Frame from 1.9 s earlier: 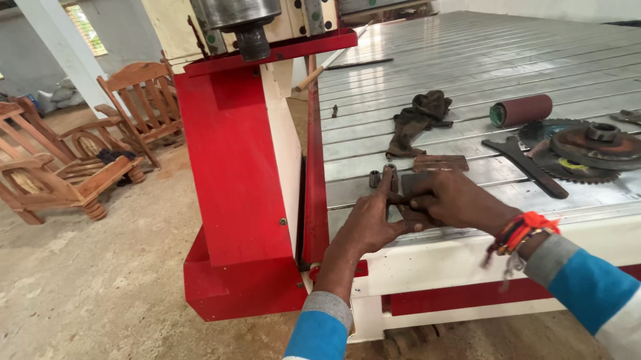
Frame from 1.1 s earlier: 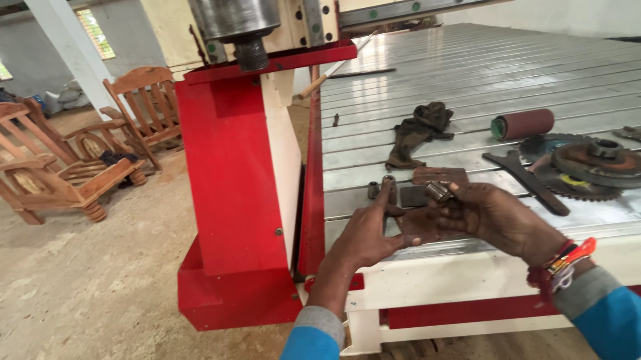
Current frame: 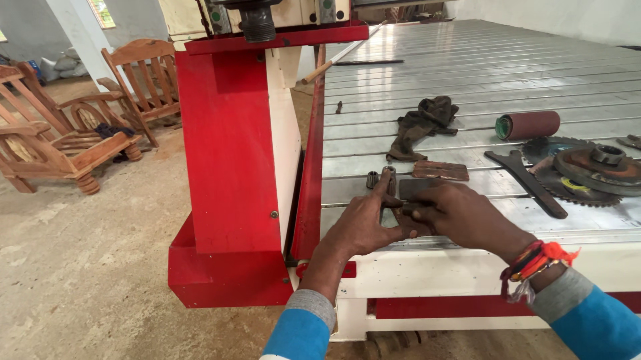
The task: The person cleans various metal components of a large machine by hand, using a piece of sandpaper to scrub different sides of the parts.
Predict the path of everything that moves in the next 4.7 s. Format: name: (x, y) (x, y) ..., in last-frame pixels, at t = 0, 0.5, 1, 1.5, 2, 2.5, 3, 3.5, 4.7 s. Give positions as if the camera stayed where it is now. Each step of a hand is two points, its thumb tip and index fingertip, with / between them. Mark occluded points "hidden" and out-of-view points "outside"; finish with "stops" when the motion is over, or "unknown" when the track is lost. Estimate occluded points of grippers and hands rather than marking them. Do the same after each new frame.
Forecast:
right hand: (416, 214)/(416, 208) (409, 216)/(404, 208) (427, 230)/(415, 212) (409, 220)/(400, 209) (420, 234)/(403, 215) (408, 217)/(403, 209) (415, 219)/(407, 210) (425, 223)/(414, 213) (412, 221)/(410, 213)

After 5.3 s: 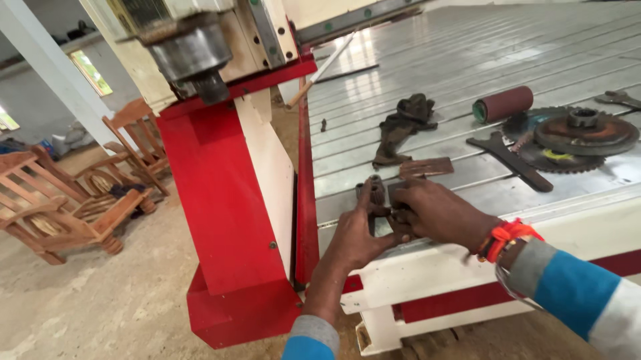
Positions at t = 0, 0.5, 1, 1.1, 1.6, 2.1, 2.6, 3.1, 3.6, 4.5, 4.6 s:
shiny steel collet: hidden hidden (402, 209) (402, 209) (400, 211) (391, 208) (387, 210) (401, 223) (391, 213) (417, 219) (416, 220)
right hand: (403, 220)/(397, 209) (415, 227)/(403, 214) (406, 213)/(402, 199) (416, 221)/(404, 210) (403, 217)/(403, 204) (400, 211)/(396, 202) (394, 215)/(391, 207) (407, 226)/(392, 216) (398, 216)/(395, 210) (415, 224)/(398, 210) (408, 214)/(405, 211)

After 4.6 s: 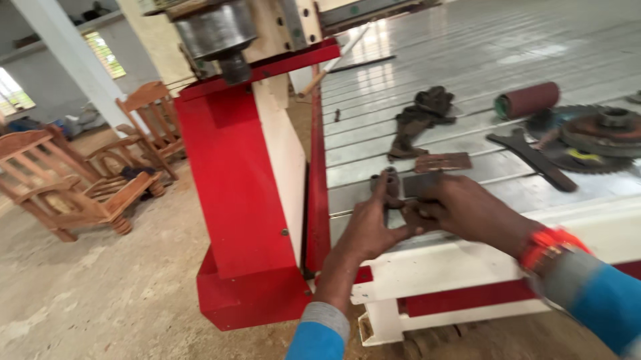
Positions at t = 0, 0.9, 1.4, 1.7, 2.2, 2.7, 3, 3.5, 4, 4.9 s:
shiny steel collet: (432, 218) (422, 219) hidden hidden hidden hidden hidden hidden hidden (417, 213)
right hand: (423, 212)/(420, 209) (425, 228)/(402, 212) (416, 216)/(410, 205) (422, 213)/(414, 204) (419, 220)/(409, 208) (421, 214)/(412, 205) (427, 221)/(415, 210) (425, 219)/(418, 209) (429, 208)/(428, 203) (418, 217)/(407, 205)

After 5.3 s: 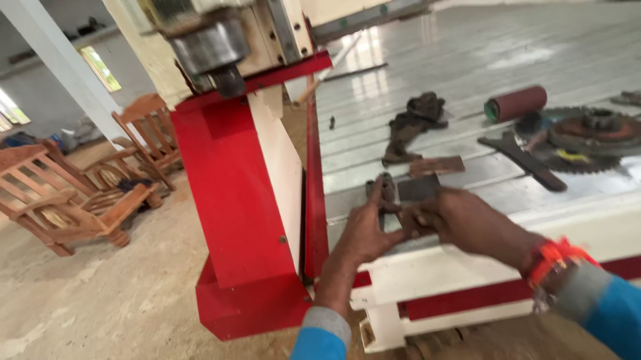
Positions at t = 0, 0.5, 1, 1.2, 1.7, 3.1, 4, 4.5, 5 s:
shiny steel collet: (425, 204) (435, 189) (445, 174) (439, 183) (436, 184) (387, 214) (393, 215) stops
worn brown sandpaper piece: (413, 221) (410, 225) (429, 216) (428, 218) (427, 217) (421, 195) (457, 182) (455, 192) (456, 186)
left hand: (418, 235)/(380, 172) (420, 238)/(382, 173) (418, 240)/(391, 186) (417, 238)/(394, 188) (420, 243)/(396, 195) (398, 225)/(389, 212) stops
right hand: (419, 219)/(408, 214) (408, 214)/(411, 207) (459, 171)/(439, 172) (452, 177)/(434, 180) (446, 184)/(426, 180) (434, 194)/(430, 188) (470, 184)/(468, 180) (464, 190)/(459, 178) (461, 192)/(463, 174)

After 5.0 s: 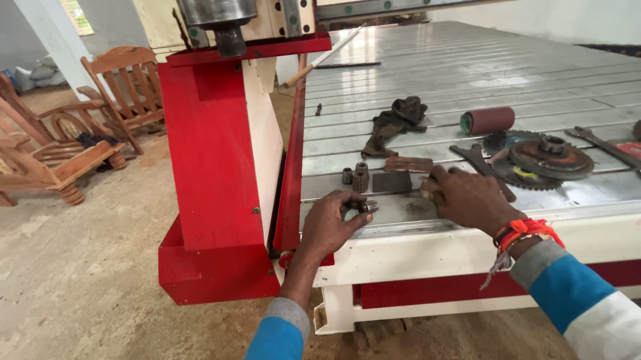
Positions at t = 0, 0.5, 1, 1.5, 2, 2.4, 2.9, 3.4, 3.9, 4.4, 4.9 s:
shiny steel collet: (368, 207) (369, 209) (373, 213) (371, 214) (367, 212) (365, 215) (355, 219) (365, 217) (368, 214) (367, 214) (363, 216)
worn brown sandpaper piece: (429, 187) (457, 165) (408, 207) (386, 219) (383, 217) (378, 216) (371, 224) (377, 213) stops
left hand: (372, 219)/(365, 204) (372, 222)/(365, 206) (375, 224)/(371, 204) (380, 227)/(373, 210) (378, 225)/(367, 212) (371, 224)/(366, 212) (370, 226)/(367, 216) stops
right hand: (432, 193)/(436, 177) (430, 182)/(452, 160) (404, 196)/(398, 190) (386, 208)/(388, 204) (381, 230)/(378, 198) (379, 230)/(374, 199) (378, 234)/(370, 206) (382, 218)/(380, 200) (385, 214)/(383, 198) (387, 222)/(379, 198) (384, 233)/(375, 204)

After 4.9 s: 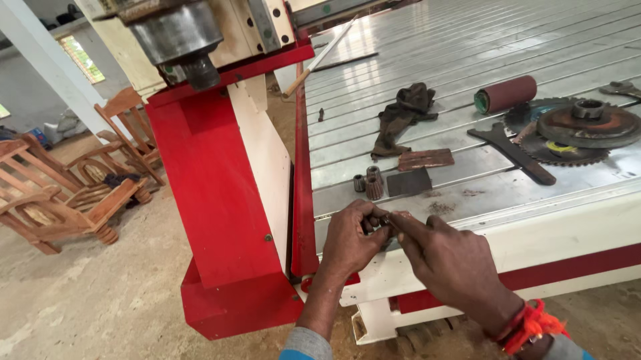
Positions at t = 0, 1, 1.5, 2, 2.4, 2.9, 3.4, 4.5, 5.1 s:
right hand: (404, 239)/(390, 208) (400, 216)/(394, 199) (407, 232)/(393, 208) (405, 236)/(394, 214) (401, 228)/(386, 208) (401, 234)/(390, 208) (404, 229)/(398, 202) (398, 215)/(392, 200) (397, 214)/(395, 200)

